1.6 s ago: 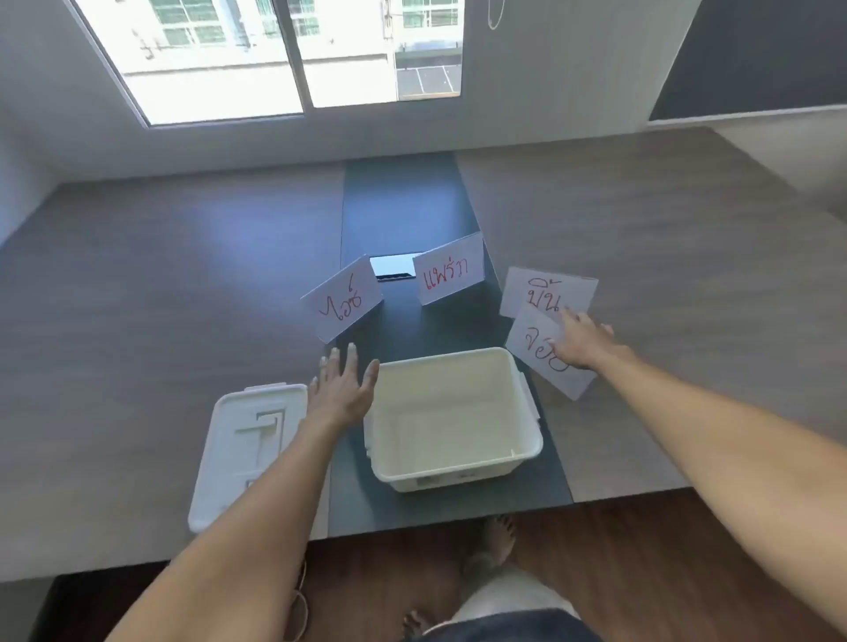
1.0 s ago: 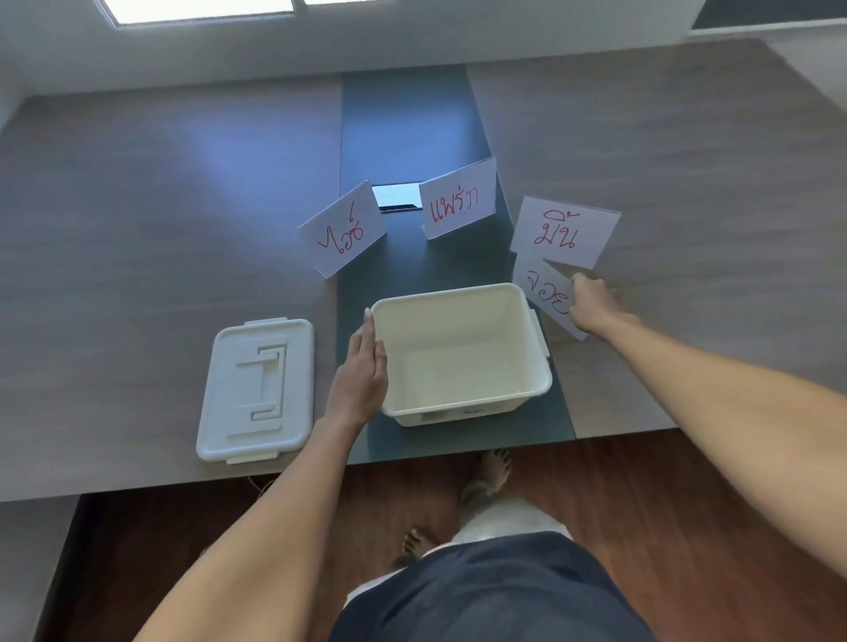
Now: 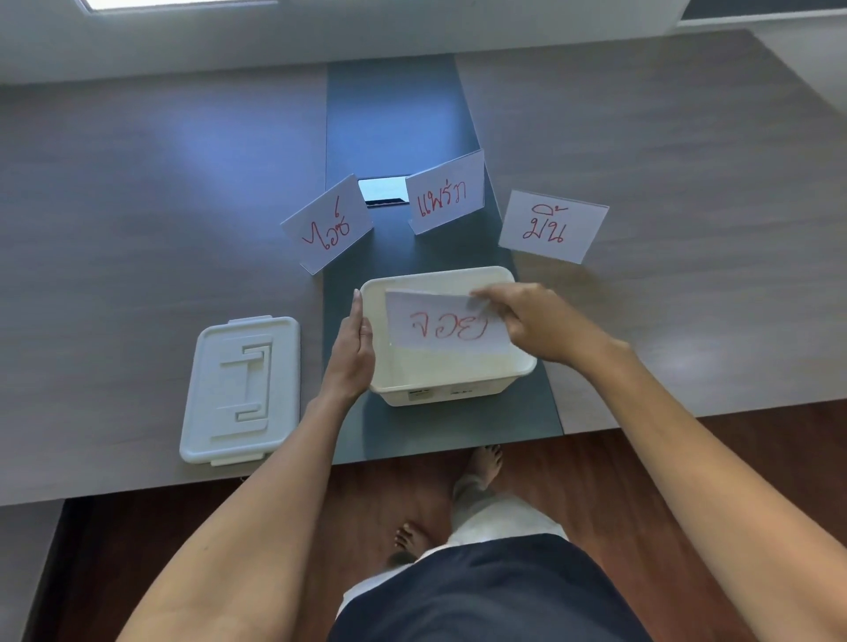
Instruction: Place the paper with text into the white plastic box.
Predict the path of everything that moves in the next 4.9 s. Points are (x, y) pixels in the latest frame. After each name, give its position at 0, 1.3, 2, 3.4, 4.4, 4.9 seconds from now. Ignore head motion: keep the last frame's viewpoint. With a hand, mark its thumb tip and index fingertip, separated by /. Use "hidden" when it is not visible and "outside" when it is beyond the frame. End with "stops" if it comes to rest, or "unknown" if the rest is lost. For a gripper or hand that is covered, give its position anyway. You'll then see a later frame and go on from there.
white paper card with red text จอย: (447, 323) (454, 373) (454, 373) hidden hidden hidden
white paper card with red text มิ้น: (552, 226) (551, 217) (511, 205) (457, 367) stops
right hand: (503, 307)/(473, 288) (561, 228)/(569, 197) (529, 189)/(531, 192) (457, 221)/(456, 226) (465, 171)/(459, 177) (457, 176)/(452, 170)

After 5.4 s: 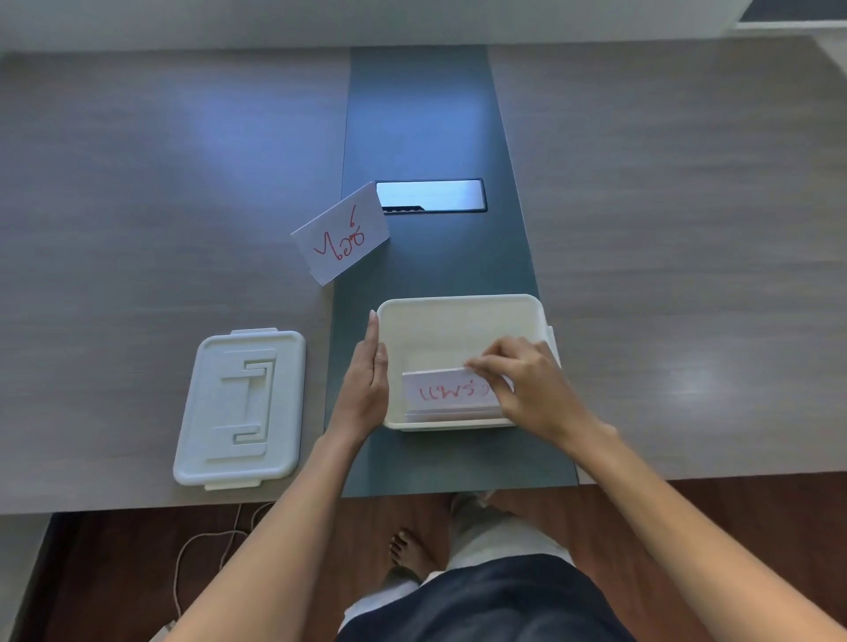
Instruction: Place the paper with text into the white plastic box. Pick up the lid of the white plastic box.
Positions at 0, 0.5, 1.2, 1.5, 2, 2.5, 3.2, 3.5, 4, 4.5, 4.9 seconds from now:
white paper card with red text แพรวา: (457, 390) (470, 401) (470, 401) (470, 401) (470, 401) (470, 401) hidden hidden hidden hidden hidden
white paper card with red text ไอซ์: (341, 234) (341, 234) (341, 238) (357, 245) (423, 222) (461, 355) (470, 400) stops
left hand: (382, 347)/(372, 314) (373, 340)/(362, 309) (384, 342)/(372, 312) (382, 345)/(372, 313) (383, 346)/(373, 313) (383, 347)/(376, 313) (384, 346)/(374, 312) (362, 338)/(341, 305) (205, 415)/(166, 395) (210, 475)/(206, 486) (203, 475)/(198, 489)
right hand: (483, 375)/(469, 367) (445, 317)/(441, 318) (359, 220)/(340, 207) (380, 210)/(370, 218) (449, 197)/(439, 192) (493, 341)/(481, 331) (478, 323)/(471, 304) (429, 292)/(430, 264) (279, 315)/(276, 287) (248, 362)/(251, 327) (249, 348)/(279, 335)

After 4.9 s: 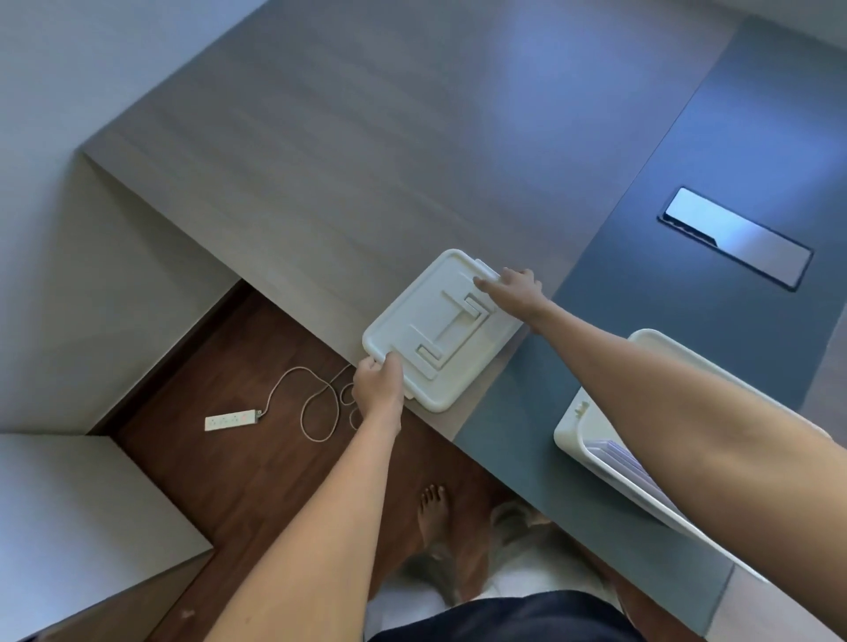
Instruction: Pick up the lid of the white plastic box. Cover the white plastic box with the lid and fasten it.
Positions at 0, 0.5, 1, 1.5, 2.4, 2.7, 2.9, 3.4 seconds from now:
white plastic lid with handle: (445, 330) (486, 278) (661, 271) (741, 420) (690, 437) (693, 434) (693, 434) (701, 407)
white plastic box: (688, 457) (688, 457) (688, 457) (688, 457) (688, 457) (688, 457) (668, 448) (675, 422)
left hand: (393, 362)/(390, 372) (409, 304)/(398, 289) (537, 237)/(525, 212) (634, 352)/(631, 304) (610, 370)/(584, 353) (609, 367)/(603, 355) (610, 364)/(601, 357) (624, 351)/(622, 335)
right hand: (478, 278)/(499, 280) (548, 220)/(544, 241) (814, 248)/(804, 259) outside (795, 478)/(782, 492) (792, 469)/(786, 492) (810, 481)/(783, 497) (823, 467)/(829, 452)

